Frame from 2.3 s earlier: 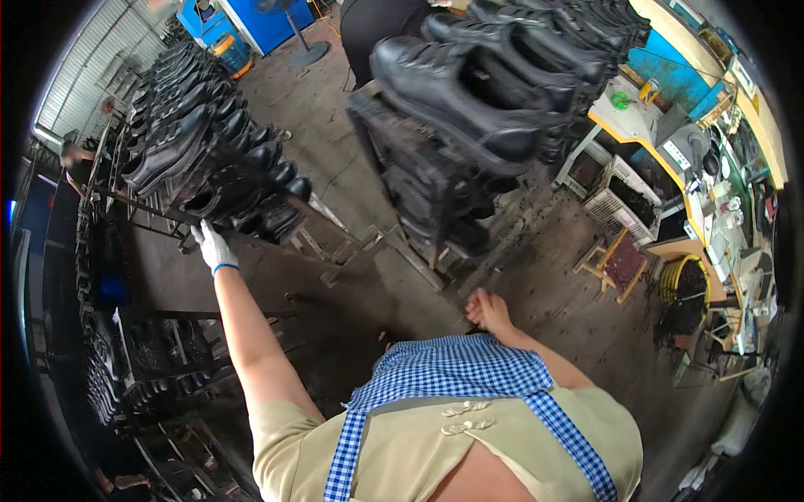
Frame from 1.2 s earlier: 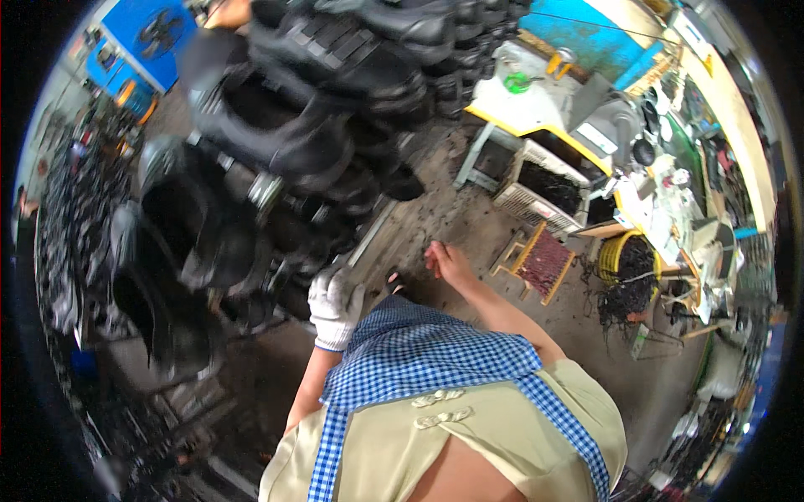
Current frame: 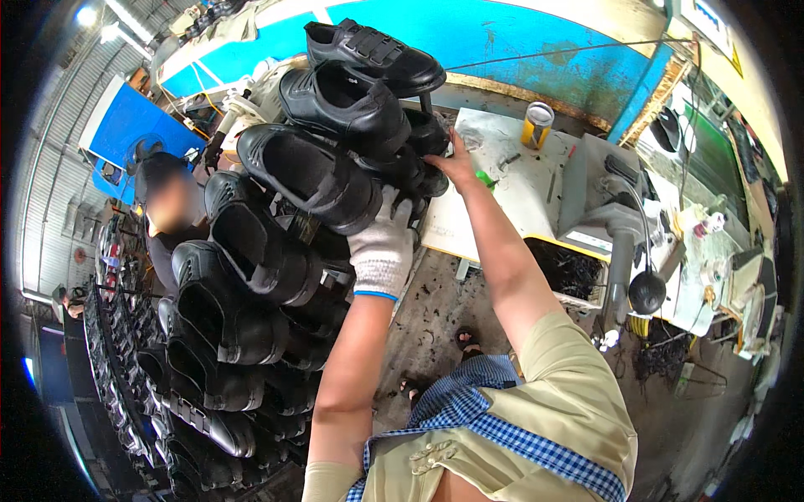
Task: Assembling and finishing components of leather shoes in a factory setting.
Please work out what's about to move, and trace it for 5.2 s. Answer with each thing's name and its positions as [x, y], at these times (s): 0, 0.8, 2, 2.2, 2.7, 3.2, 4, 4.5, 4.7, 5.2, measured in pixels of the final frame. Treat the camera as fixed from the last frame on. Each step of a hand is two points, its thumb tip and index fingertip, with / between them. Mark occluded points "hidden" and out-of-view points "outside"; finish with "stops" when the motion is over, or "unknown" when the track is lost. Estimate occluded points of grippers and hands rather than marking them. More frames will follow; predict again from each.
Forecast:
small metal trimming knife: hidden hidden hidden [446, 393] [448, 392] [437, 387] [495, 347] [462, 371] [447, 380] [404, 405]
black leather shoe: [425, 133] [509, 185] [390, 391] [386, 388] [393, 378] [383, 381] [434, 381] [450, 326] [419, 368] [389, 442]
left hand: [408, 229]/[406, 203] [452, 233]/[437, 199] [393, 403]/[403, 368] [407, 398]/[407, 367] [418, 389]/[417, 359] [414, 392]/[402, 363] [462, 415]/[472, 388] [408, 424]/[371, 388] [364, 391]/[334, 341] [395, 436]/[374, 385]
right hand: [429, 158]/[455, 129] [499, 215]/[549, 180] [472, 396]/[464, 375] [479, 411]/[460, 401] [473, 415]/[456, 402] [464, 412]/[444, 399] [490, 383]/[483, 344] [497, 366]/[458, 356] [481, 358]/[452, 356] [450, 409]/[418, 407]

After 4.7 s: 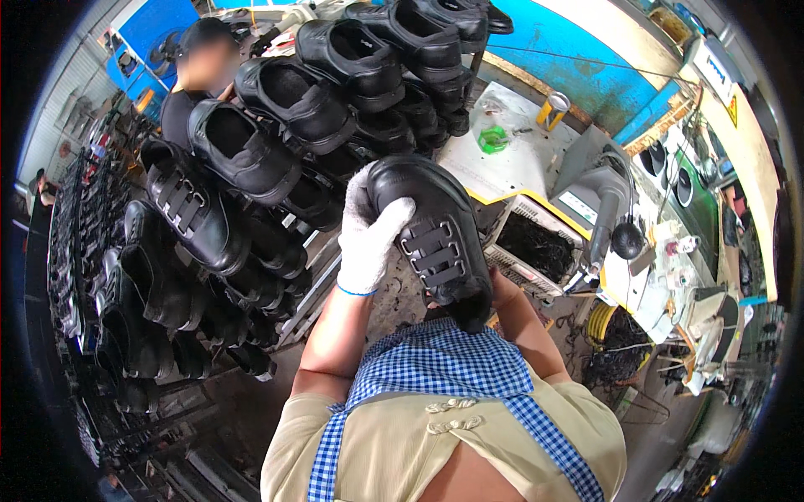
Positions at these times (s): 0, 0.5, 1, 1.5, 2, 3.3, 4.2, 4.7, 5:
small metal trimming knife: [479, 220] [446, 221] [453, 249] hidden hidden hidden hidden hidden [535, 180]
black leather shoe: [433, 236] [417, 276] [424, 293] [412, 259] [487, 193] [462, 83] [440, 83] [463, 73] [463, 73]
black leather shoe: [445, 90] [445, 90] [445, 90] [445, 90] [445, 90] [470, 100] [467, 176] [450, 183] [489, 216]
left hand: [408, 202]/[382, 164] [427, 259]/[415, 204] [445, 279]/[437, 229] [389, 234]/[380, 189] [456, 247]/[448, 227] [461, 108]/[446, 101] [443, 185]/[449, 177] [408, 177]/[437, 174] [453, 194]/[480, 202]
right hand: [480, 260]/[448, 259] [484, 239]/[464, 216] [466, 254]/[457, 239] [489, 267]/[485, 264] [491, 229]/[498, 218] [480, 99]/[468, 112] [452, 90]/[453, 105] [476, 148]/[462, 145] [503, 201]/[504, 186]

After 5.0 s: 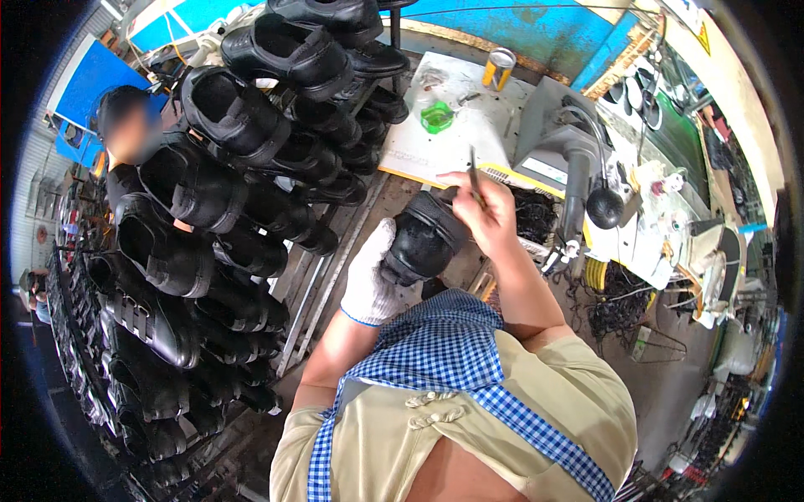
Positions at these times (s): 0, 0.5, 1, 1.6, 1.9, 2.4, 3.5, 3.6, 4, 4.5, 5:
small metal trimming knife: [475, 179] [458, 228] [461, 239] [476, 229] [476, 205] [455, 235] [445, 236] [444, 234] [434, 213] [450, 210] [501, 207]
black leather shoe: [425, 238] [401, 248] [396, 249] [404, 247] [396, 249] [393, 242] [387, 252] [387, 252] [383, 241] [405, 251] [422, 231]
left hand: [380, 221]/[416, 217] [391, 248]/[411, 224] [414, 251]/[420, 219] [418, 244]/[429, 224] [420, 258]/[418, 232] [396, 240]/[410, 231] [417, 258]/[424, 228] [415, 254]/[421, 225] [409, 234]/[405, 210] [430, 253]/[436, 229] [393, 216]/[410, 208]
right hand: [439, 215]/[438, 194] [478, 255]/[473, 226] [478, 276]/[469, 247] [450, 247]/[463, 222] [466, 225]/[465, 233] [468, 260]/[468, 235] [463, 271]/[454, 245] [463, 268]/[454, 242] [454, 247]/[445, 219] [452, 235]/[464, 219] [515, 237]/[514, 213]

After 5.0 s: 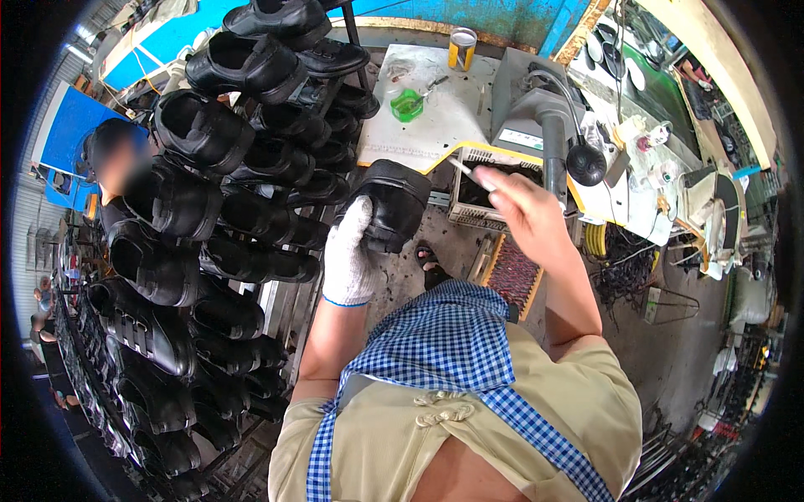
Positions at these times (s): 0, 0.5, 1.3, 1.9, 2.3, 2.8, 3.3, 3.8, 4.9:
small metal trimming knife: [467, 172] [434, 209] [438, 204] [449, 197] hidden hidden hidden [370, 83] hidden
black leather shoe: [387, 207] [380, 218] [393, 218] [405, 220] [422, 201] [367, 233] [429, 174] [346, 105] [322, 93]
black leather shoe: [294, 123] [294, 123] [294, 123] [294, 123] [294, 123] [294, 123] [294, 123] [305, 122] [402, 167]
left hand: [359, 199]/[378, 189] [370, 219]/[384, 205] [370, 214]/[387, 203] [459, 255]/[463, 240] [396, 236]/[366, 190] [341, 203]/[310, 168] [397, 237]/[408, 215] [318, 133]/[292, 111] [372, 149]/[404, 134]
right hand: [488, 200]/[481, 175] [482, 234]/[449, 214] [485, 232]/[456, 210] [471, 236]/[456, 214] [493, 223]/[447, 222] [459, 199]/[452, 202] [454, 181]/[459, 169] [360, 110]/[360, 100] [434, 155]/[428, 119]

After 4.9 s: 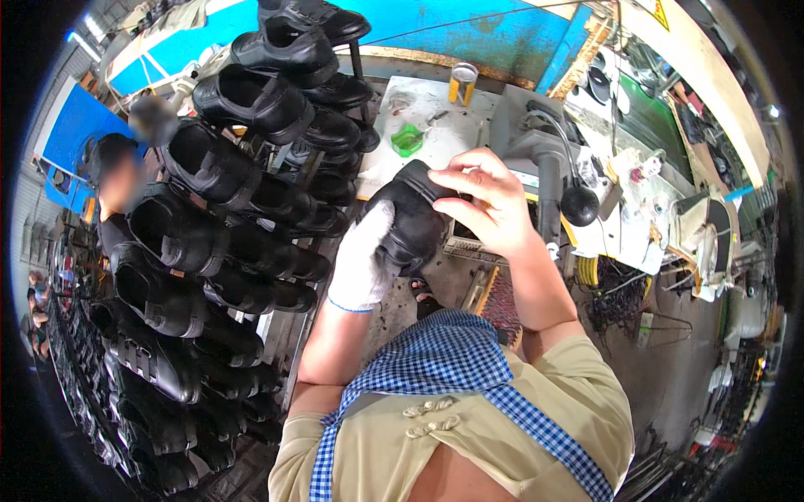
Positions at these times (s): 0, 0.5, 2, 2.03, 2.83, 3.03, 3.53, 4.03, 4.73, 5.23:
small metal trimming knife: hidden [531, 210] [437, 209] [437, 209] hidden hidden hidden hidden hidden [339, 166]
black leather shoe: [407, 220] [422, 241] [372, 217] [372, 217] [420, 202] [415, 230] [399, 259] [402, 219] [385, 184] [304, 164]
left hand: [379, 200]/[409, 184] [413, 247]/[425, 219] [423, 226]/[417, 201] [423, 227]/[416, 200] [466, 323]/[461, 303] [386, 250]/[354, 212] [377, 247]/[340, 201] [321, 204]/[306, 186] [288, 196]/[264, 184] [302, 195]/[289, 206]
right hand: [437, 207]/[433, 173] [485, 224]/[487, 210] [458, 261]/[450, 226] [458, 261]/[450, 225] [478, 253]/[438, 245] [463, 267]/[427, 264] [462, 267]/[419, 267] [497, 232]/[480, 213] [446, 225]/[453, 183] [329, 182]/[338, 165]

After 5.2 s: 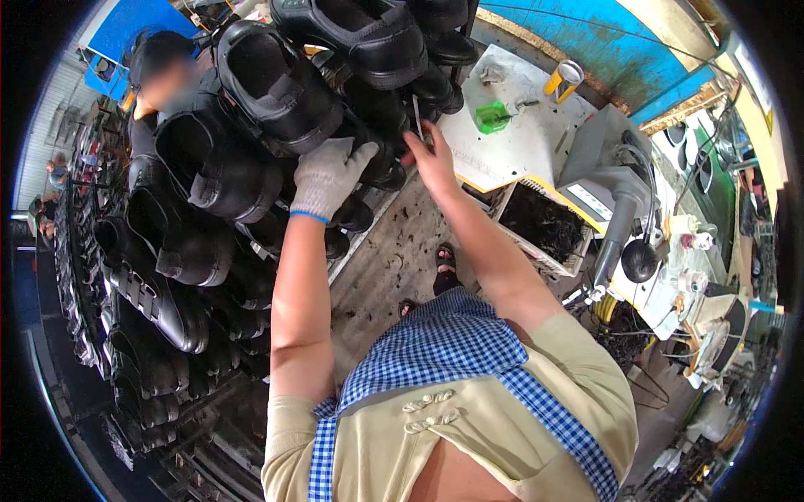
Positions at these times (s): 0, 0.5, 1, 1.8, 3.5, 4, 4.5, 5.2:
small metal trimming knife: [418, 123] [521, 188] [531, 247] [514, 241] hidden hidden [424, 230] [497, 268]
black leather shoe: [361, 153] [455, 225] [488, 254] [439, 227] [443, 232] [349, 149] [338, 155] [338, 155]
black leather shoe: hidden [303, 194] [303, 194] [303, 194] [303, 194] [314, 200] [351, 229] [429, 259]
left hand: [375, 146]/[354, 151] [425, 194]/[461, 186] [501, 267]/[516, 239] [485, 252]/[492, 214] [406, 214]/[365, 173] [327, 210]/[306, 196] [325, 250]/[330, 220] [447, 285]/[456, 244]
right hand: [404, 137]/[417, 120] [496, 204]/[502, 176] [544, 257]/[549, 251] [517, 296]/[524, 271] [499, 262]/[454, 248] [384, 140]/[350, 176] [404, 258]/[406, 208] [513, 310]/[517, 283]

